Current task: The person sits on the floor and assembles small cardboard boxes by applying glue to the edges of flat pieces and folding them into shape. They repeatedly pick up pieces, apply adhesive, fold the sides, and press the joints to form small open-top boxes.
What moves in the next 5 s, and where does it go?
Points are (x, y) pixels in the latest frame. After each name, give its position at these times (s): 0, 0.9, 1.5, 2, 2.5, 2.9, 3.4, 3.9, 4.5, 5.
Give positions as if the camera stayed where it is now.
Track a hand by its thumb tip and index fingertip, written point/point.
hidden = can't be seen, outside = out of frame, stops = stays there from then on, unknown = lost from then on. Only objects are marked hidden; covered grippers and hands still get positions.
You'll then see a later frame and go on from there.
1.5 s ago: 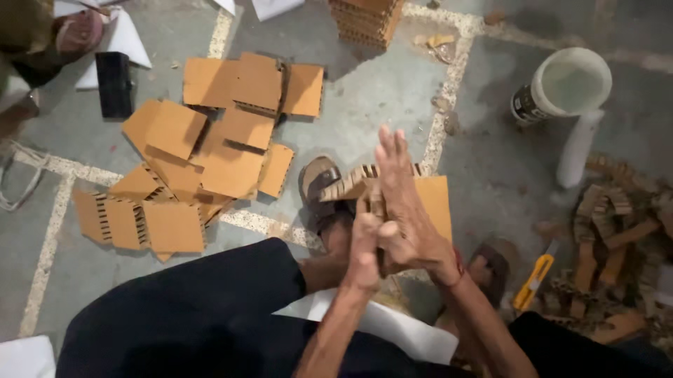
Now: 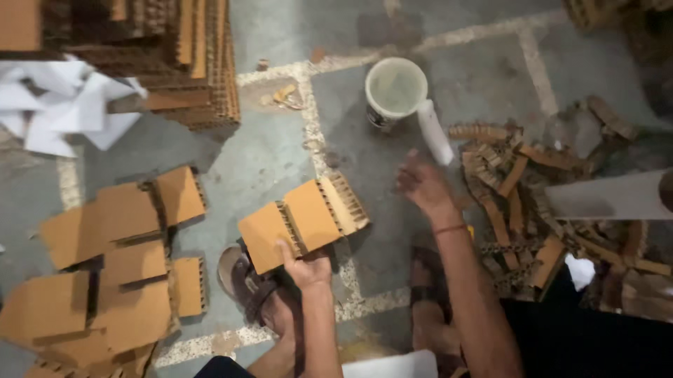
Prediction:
three-panel honeycomb cardboard piece: (302, 220) (316, 187) (317, 181) (321, 180) (317, 185) (327, 192) (329, 190) (329, 188) (327, 185) (324, 184)
long white foam strip: (434, 132) (406, 73) (445, 115) (367, 175) (356, 153) (355, 130) (388, 157) (385, 176) (387, 167) (378, 177)
left hand: (278, 242)/(287, 223) (292, 222)/(295, 202) (292, 210)/(302, 191) (304, 207)/(313, 191) (305, 209)/(313, 191) (309, 210)/(318, 193) (310, 207)/(321, 190) (301, 213)/(314, 194) (298, 210)/(315, 190) (297, 208)/(311, 190)
right hand: (417, 156)/(408, 156) (399, 88)/(413, 78) (453, 107)/(450, 115) (350, 179)/(361, 168) (347, 173)/(356, 158) (342, 145)/(352, 136) (361, 161)/(373, 151) (370, 194)/(386, 173) (366, 193)/(375, 176) (357, 196)/(367, 183)

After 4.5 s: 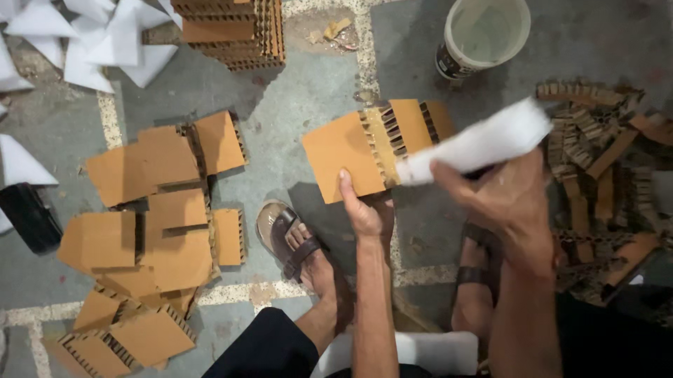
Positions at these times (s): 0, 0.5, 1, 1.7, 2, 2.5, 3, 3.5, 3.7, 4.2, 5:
three-panel honeycomb cardboard piece: (376, 147) (372, 145) (375, 145) (357, 148) (354, 163) (359, 160) (369, 155) (374, 158) (373, 159) (375, 156) (367, 151)
long white foam strip: (475, 145) (461, 156) (445, 157) (570, 64) (513, 9) outside (546, 73) (438, 119) (432, 118) (451, 109) (442, 156)
left hand: (342, 174)/(362, 152) (340, 172)/(356, 150) (336, 172)/(352, 153) (357, 172)/(289, 157) (369, 199)/(350, 134) (374, 190)/(350, 132) (379, 193)/(365, 126) (380, 195)/(369, 126) (382, 192)/(367, 126) (383, 195)/(368, 127) (386, 188)/(359, 122)
right hand: (433, 170)/(447, 147) (421, 172)/(435, 155) (411, 178)/(428, 158) (520, 84)/(565, 57) (493, 30)/(504, 15) (526, 4)/outside (543, 81)/(532, 83) (416, 122)/(429, 113) (412, 124)/(423, 111) (428, 121)/(431, 111) (424, 164)/(433, 151)

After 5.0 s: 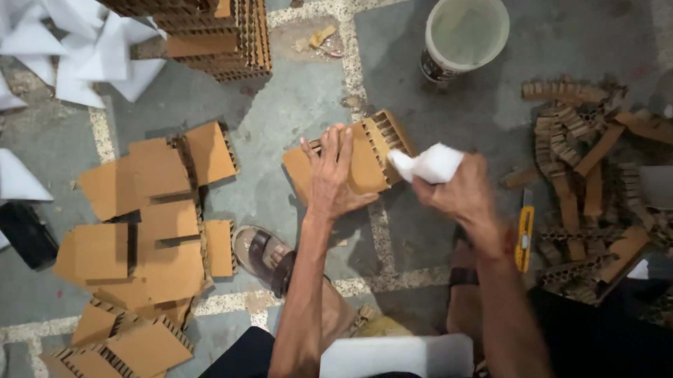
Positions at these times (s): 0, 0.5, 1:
long white foam strip: (427, 164) (434, 160) (447, 159)
left hand: (377, 195)/(344, 132) (380, 187)/(339, 124) (376, 185)/(333, 124)
right hand: (410, 172)/(417, 158) (416, 171)/(427, 157) (424, 177)/(436, 158)

